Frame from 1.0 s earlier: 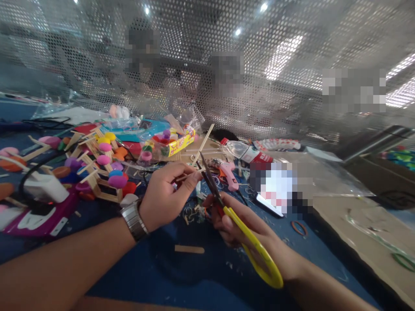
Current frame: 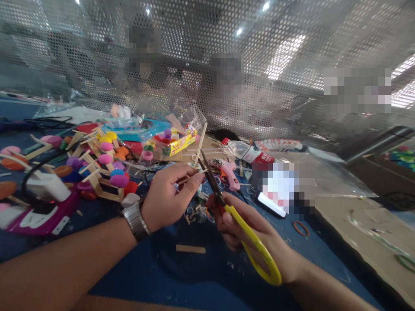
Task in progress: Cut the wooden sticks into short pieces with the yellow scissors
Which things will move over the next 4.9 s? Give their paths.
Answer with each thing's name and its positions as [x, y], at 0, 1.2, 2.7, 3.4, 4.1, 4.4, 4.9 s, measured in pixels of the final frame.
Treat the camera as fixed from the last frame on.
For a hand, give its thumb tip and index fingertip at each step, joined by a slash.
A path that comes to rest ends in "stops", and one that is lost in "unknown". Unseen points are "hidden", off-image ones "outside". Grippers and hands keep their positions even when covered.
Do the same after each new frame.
long thin wooden stick: [200, 146] [208, 148] [204, 145] [206, 150] [210, 150] stops
left hand: [203, 174]/[199, 188] [197, 167]/[203, 184] [203, 173]/[199, 188] stops

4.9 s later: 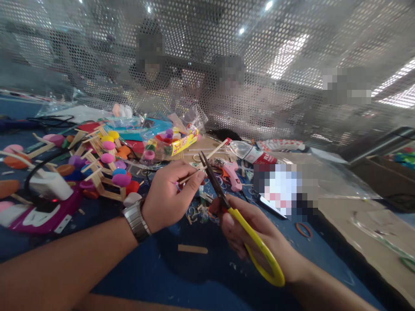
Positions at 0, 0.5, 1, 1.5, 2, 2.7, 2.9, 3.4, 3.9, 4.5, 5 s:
yellow-handled scissors: [235, 214] [234, 214] [233, 215] [237, 209] [263, 188] [275, 187] [265, 192] [257, 191] [260, 192] stops
long thin wooden stick: [215, 152] [217, 154] [215, 161] [226, 178] [235, 194] [248, 207] [239, 213] [228, 206] [231, 211] [232, 219] [233, 220]
short thin wooden stick: [193, 176] [191, 177] [191, 178] [189, 178] [203, 209] [210, 224] [211, 213] [216, 197] [217, 205] [203, 239] [201, 242]
left hand: [204, 171]/[201, 187] [204, 172]/[200, 189] [203, 172]/[196, 191] [200, 171]/[196, 194] [218, 207]/[200, 224] [212, 229]/[209, 230] [219, 219]/[215, 221] [222, 205]/[219, 207] [219, 211]/[219, 214] [202, 247]/[207, 243] [199, 234]/[211, 245]
right hand: [220, 211]/[210, 213] [221, 213]/[207, 211] [219, 214]/[208, 214] [220, 206]/[215, 206] [238, 191]/[244, 188] [244, 190]/[253, 186] [237, 195]/[243, 190] [230, 196]/[237, 189] [233, 198]/[243, 189] [236, 204]/[244, 191] [236, 205]/[245, 191]

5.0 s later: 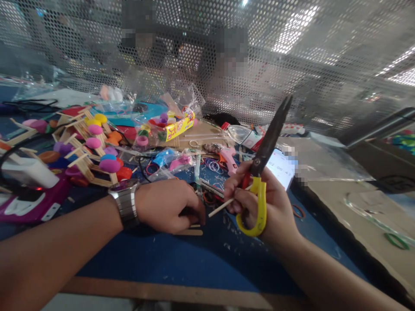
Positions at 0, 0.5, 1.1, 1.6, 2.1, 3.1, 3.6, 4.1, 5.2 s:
yellow-handled scissors: [257, 175] [253, 175] [254, 175] [253, 175] [253, 174] [249, 174] [247, 175] [245, 177] [240, 176]
long thin wooden stick: [226, 204] [223, 204] [225, 204] [224, 203] [224, 203] [222, 204] [220, 203] [220, 206] [223, 188]
short thin wooden stick: [195, 226] hidden hidden hidden hidden hidden hidden hidden [201, 182]
flat wooden popsicle stick: [189, 232] [190, 234] [191, 234] hidden hidden hidden hidden hidden [190, 198]
left hand: [193, 219]/[204, 228] [196, 224]/[205, 231] [197, 237]/[207, 235] [192, 232]/[199, 238] [202, 226]/[204, 228] [196, 210]/[197, 212] [199, 210]/[199, 212] [201, 209]/[201, 210] [210, 184]/[206, 181]
right hand: [230, 189]/[239, 175] [228, 188]/[236, 175] [228, 189]/[236, 175] [228, 186]/[235, 174] [228, 187]/[235, 174] [225, 187]/[233, 174] [223, 189]/[231, 175] [222, 191]/[229, 176] [214, 186]/[227, 176]

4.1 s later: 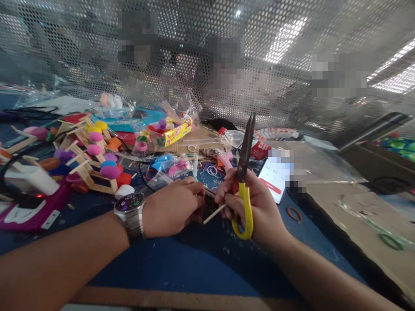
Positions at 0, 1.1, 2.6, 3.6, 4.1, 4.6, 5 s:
yellow-handled scissors: [243, 181] [238, 181] [255, 170] [256, 170] [257, 170] [258, 172] [255, 172]
long thin wooden stick: [219, 210] [222, 193] [221, 180] stops
short thin wooden stick: hidden [200, 187] [207, 177] [208, 177] [207, 179] stops
left hand: [201, 213]/[201, 215] [209, 189]/[205, 185] [206, 174]/[212, 177] [204, 176]/[203, 181] [204, 178]/[203, 178] stops
right hand: [221, 195]/[227, 181] [212, 191]/[225, 181] [225, 179]/[242, 168] [225, 179]/[243, 168] [224, 180]/[244, 170] stops

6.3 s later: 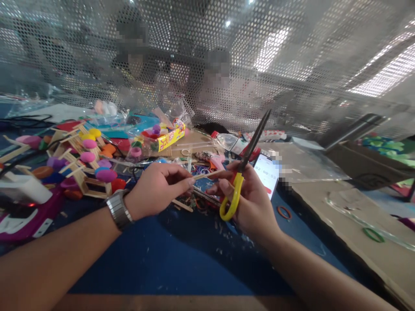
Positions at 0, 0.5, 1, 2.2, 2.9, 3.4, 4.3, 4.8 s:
yellow-handled scissors: [240, 172] [228, 192] [220, 201] [223, 204] [227, 207] [230, 210] stops
long thin wooden stick: [209, 175] [189, 142] [195, 152] [206, 167] [210, 174] [211, 174] stops
short thin wooden stick: [200, 177] [181, 150] [185, 159] [194, 171] [199, 177] stops
left hand: [196, 181]/[194, 185] [180, 155]/[180, 158] [183, 163]/[181, 167] [191, 178]/[191, 179] [197, 184]/[194, 188] [197, 183]/[195, 186] [199, 184]/[197, 190] [200, 185]/[195, 190]
right hand: [218, 179]/[227, 170] [217, 198]/[208, 185] [206, 206]/[197, 192] [216, 208]/[199, 191] [219, 213]/[199, 183] [213, 212]/[204, 187] [213, 212]/[205, 206] [212, 212]/[203, 198]

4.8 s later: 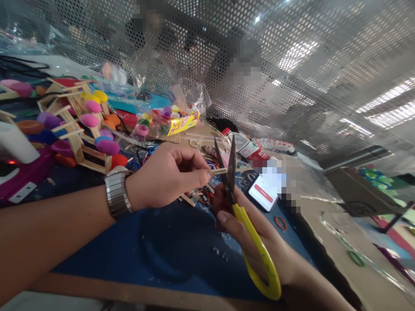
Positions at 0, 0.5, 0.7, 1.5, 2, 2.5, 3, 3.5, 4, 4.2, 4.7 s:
yellow-handled scissors: [239, 212] [234, 209] [234, 206] [235, 207] [238, 205] [235, 206] [235, 205] [234, 206] [232, 202] stops
long thin wooden stick: [230, 170] [228, 169] [224, 166] [229, 166] [230, 162] [229, 163] [229, 162] stops
short thin wooden stick: [216, 172] [213, 171] [211, 169] [210, 169] [212, 165] [211, 166] [213, 165] [212, 165] [213, 162] [212, 162] [205, 163]
left hand: [213, 177]/[206, 181] [208, 178]/[204, 178] [207, 176]/[204, 175] [207, 171]/[202, 177] [209, 170]/[203, 178] [205, 171]/[205, 180] [211, 170]/[206, 179] [210, 172]/[205, 178] [213, 169]/[207, 175] stops
right hand: [218, 209]/[208, 192] [216, 208]/[205, 194] [220, 207]/[202, 188] [229, 214]/[202, 174] [234, 213]/[206, 170] [230, 212]/[202, 175] [228, 206]/[202, 173] [223, 204]/[200, 181] [221, 198]/[202, 182] [221, 199]/[203, 180] [224, 202]/[211, 172]

